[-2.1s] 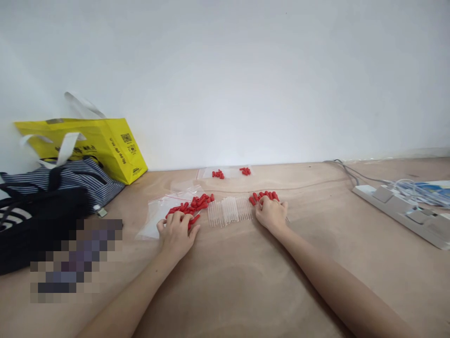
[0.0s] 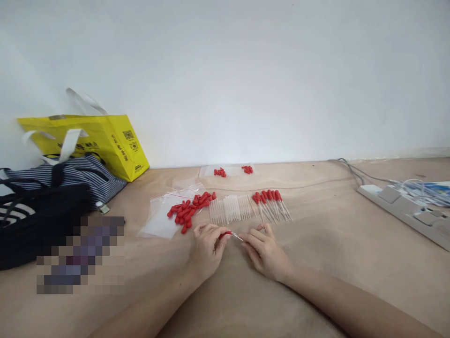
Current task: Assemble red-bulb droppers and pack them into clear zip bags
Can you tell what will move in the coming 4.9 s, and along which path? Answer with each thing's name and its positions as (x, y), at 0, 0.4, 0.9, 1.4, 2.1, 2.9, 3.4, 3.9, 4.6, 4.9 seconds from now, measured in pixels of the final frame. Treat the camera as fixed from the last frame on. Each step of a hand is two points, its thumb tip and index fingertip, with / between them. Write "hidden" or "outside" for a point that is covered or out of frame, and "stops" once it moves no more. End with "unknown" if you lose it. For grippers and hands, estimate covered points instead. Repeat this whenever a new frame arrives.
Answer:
red rubber bulb: (225, 234) (228, 242) (231, 243) (228, 242) (263, 196) hidden hidden hidden hidden hidden
clear glass dropper tube: (240, 238) (242, 241) (242, 243) (243, 241) (268, 207) hidden hidden hidden hidden hidden
red rubber bulb: hidden hidden hidden hidden hidden (191, 215) (225, 236) (226, 233) (223, 236) (226, 240)
clear glass dropper tube: hidden hidden hidden hidden hidden (249, 206) (247, 230) (245, 233) (240, 237) (239, 240)
left hand: (227, 233)/(231, 235) (231, 241)/(234, 245) (235, 242)/(235, 246) (231, 241)/(230, 245) (197, 222)/(193, 215) (191, 215)/(191, 214) (219, 241)/(227, 239) (227, 234)/(230, 235) (228, 235)/(230, 238) (230, 240)/(231, 243)
right hand: (246, 243)/(237, 240) (256, 242)/(242, 242) (245, 242)/(238, 245) (245, 242)/(241, 242) (267, 203)/(266, 203) (255, 203)/(255, 204) (257, 232)/(250, 233) (251, 235)/(247, 238) (247, 239)/(241, 243) (247, 240)/(243, 244)

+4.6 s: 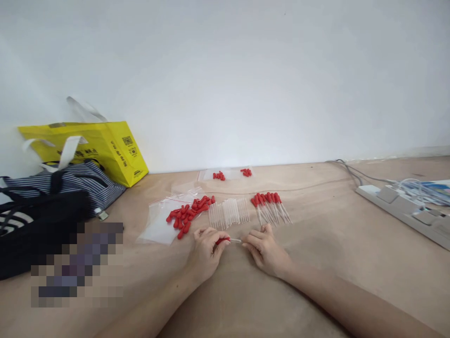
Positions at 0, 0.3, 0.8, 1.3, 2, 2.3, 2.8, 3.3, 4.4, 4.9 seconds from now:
red rubber bulb: (223, 240) (226, 245) (227, 246) (224, 237) (268, 197) (268, 196) hidden hidden hidden hidden
clear glass dropper tube: (240, 241) (239, 244) (240, 245) (240, 238) (272, 210) hidden hidden hidden hidden hidden
red rubber bulb: hidden hidden hidden hidden hidden (190, 220) (222, 233) (222, 234) (221, 237) (224, 243)
clear glass dropper tube: hidden hidden hidden hidden hidden hidden (246, 209) (246, 203) (237, 238) (237, 241)
left hand: (227, 240)/(230, 242) (229, 244)/(231, 248) (230, 246)/(232, 249) (227, 245)/(228, 231) (190, 226)/(185, 226) (192, 222)/(190, 224) (221, 234)/(226, 233) (221, 234)/(226, 236) (224, 237)/(227, 237) (226, 242)/(230, 246)
right hand: (247, 243)/(242, 247) (247, 244)/(243, 248) (244, 244)/(241, 250) (245, 239)/(241, 240) (269, 206)/(268, 205) (262, 204)/(262, 205) (249, 205)/(252, 207) (248, 203)/(251, 205) (243, 241)/(236, 242) (248, 239)/(238, 243)

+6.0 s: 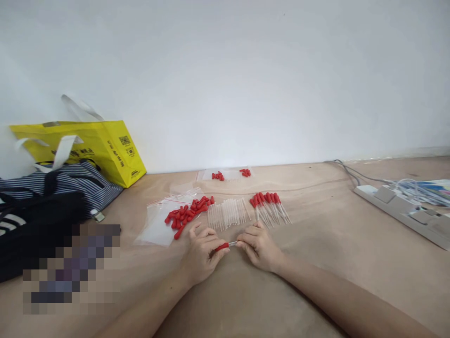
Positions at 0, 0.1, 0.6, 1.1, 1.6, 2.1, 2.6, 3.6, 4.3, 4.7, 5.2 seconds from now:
red rubber bulb: (221, 247) (222, 248) (230, 221) (272, 196) (273, 196) hidden hidden hidden hidden hidden hidden
clear glass dropper tube: (237, 244) (237, 244) (245, 225) (275, 209) hidden hidden hidden hidden hidden hidden hidden
red rubber bulb: hidden hidden hidden hidden hidden hidden (198, 199) (219, 238) (219, 240) (221, 246) (220, 247)
clear glass dropper tube: hidden hidden hidden hidden hidden (244, 206) (245, 205) (238, 236) (235, 241) (235, 246) (234, 245)
left hand: (228, 248)/(227, 251) (229, 247)/(228, 252) (220, 241)/(221, 222) (202, 226)/(201, 219) (198, 220)/(197, 215) (204, 195)/(207, 195) (204, 196)/(206, 195) (221, 240)/(224, 239) (222, 240)/(225, 242) (223, 246)/(226, 250) (224, 248)/(225, 252)
right hand: (239, 242)/(238, 246) (239, 243)/(238, 248) (251, 228)/(244, 226) (272, 206)/(270, 202) (265, 204)/(264, 206) (247, 203)/(250, 205) (250, 206)/(249, 207) (243, 237)/(239, 241) (242, 244)/(237, 247) (244, 244)/(239, 248) (238, 246)/(236, 252)

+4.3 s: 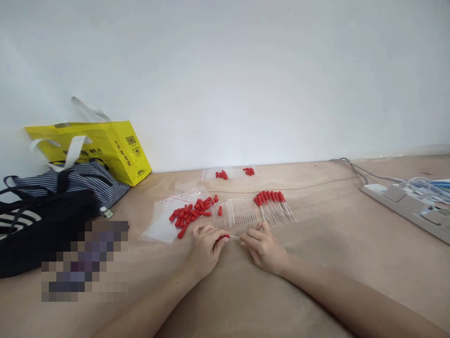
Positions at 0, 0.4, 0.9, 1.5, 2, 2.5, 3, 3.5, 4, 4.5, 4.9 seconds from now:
red rubber bulb: (224, 238) (225, 243) (224, 244) (223, 242) (228, 227) (253, 197) stops
clear glass dropper tube: (239, 238) (239, 243) (238, 243) (238, 240) (244, 229) (258, 209) (258, 210) stops
red rubber bulb: (220, 211) (220, 211) (220, 211) (220, 211) (220, 211) (219, 210) (221, 207) (216, 235) (218, 234) stops
clear glass dropper tube: hidden hidden hidden hidden hidden hidden hidden (255, 210) (238, 234) stops
left hand: (227, 238)/(229, 239) (227, 243)/(230, 247) (228, 245)/(229, 250) (229, 242)/(229, 246) (223, 234)/(225, 223) (221, 212)/(219, 209) (219, 211)/(222, 206) (217, 236)/(220, 235) (220, 236)/(222, 234) stops
right hand: (246, 241)/(241, 244) (248, 242)/(242, 245) (242, 244)/(240, 249) (240, 242)/(236, 243) (245, 229)/(241, 229) (258, 208)/(256, 206) (257, 208)/(259, 209) (258, 209)/(260, 210) (250, 237)/(249, 242) (250, 234)/(249, 240) (247, 239)/(238, 237)

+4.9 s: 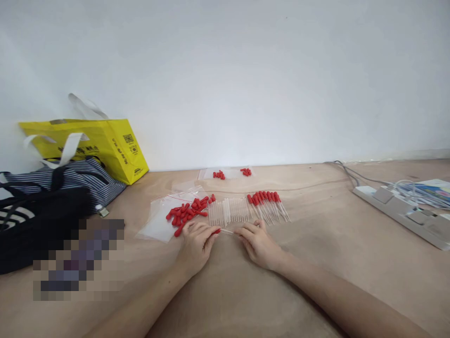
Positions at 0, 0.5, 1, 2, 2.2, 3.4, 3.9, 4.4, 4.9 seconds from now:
red rubber bulb: (216, 231) (218, 239) (221, 244) (251, 194) (252, 196) hidden hidden hidden hidden
clear glass dropper tube: (232, 232) (233, 239) (233, 243) (257, 204) (256, 207) hidden hidden hidden hidden
red rubber bulb: hidden hidden hidden (203, 214) (203, 214) (214, 236) (215, 243) (217, 237) (218, 234)
clear glass dropper tube: hidden hidden hidden hidden hidden (247, 217) (240, 235) (237, 231) (231, 236)
left hand: (216, 233)/(221, 231) (221, 239)/(223, 242) (224, 243)/(225, 248) (205, 224)/(203, 215) (201, 223)/(200, 216) (211, 237)/(220, 237) (213, 244)/(225, 242) (218, 238)/(220, 240) (219, 234)/(223, 234)
right hand: (243, 238)/(234, 236) (244, 239)/(237, 244) (236, 241)/(233, 246) (259, 204)/(257, 203) (259, 205)/(258, 205) (250, 215)/(251, 216) (247, 238)/(249, 237) (243, 231)/(243, 234) (237, 238)/(233, 242)

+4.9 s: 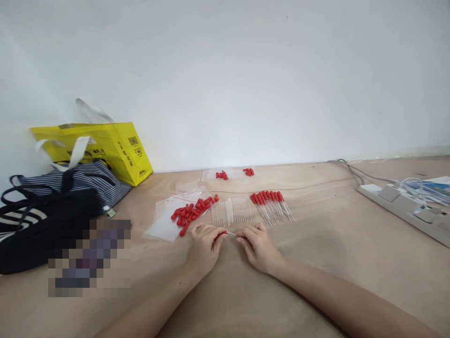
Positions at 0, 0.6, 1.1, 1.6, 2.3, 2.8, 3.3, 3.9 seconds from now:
red rubber bulb: (222, 233) (226, 242) (221, 238) (221, 240) (251, 197) stops
clear glass dropper tube: (236, 235) (238, 240) (236, 237) (236, 238) (256, 208) hidden hidden (256, 211)
red rubber bulb: hidden hidden hidden hidden hidden (193, 216) (194, 215) (223, 240)
clear glass dropper tube: hidden hidden hidden hidden hidden hidden (247, 211) (245, 233)
left hand: (224, 233)/(227, 233) (226, 240)/(231, 244) (226, 239)/(228, 233) (223, 239)/(227, 241) (201, 219)/(200, 217) (196, 216)/(198, 213) (198, 211)/(198, 212) (225, 241)/(227, 237)
right hand: (241, 238)/(237, 241) (243, 238)/(239, 242) (238, 237)/(236, 238) (242, 236)/(238, 241) (256, 205)/(258, 209) (251, 205)/(253, 208) (250, 203)/(252, 206) (259, 235)/(246, 232)

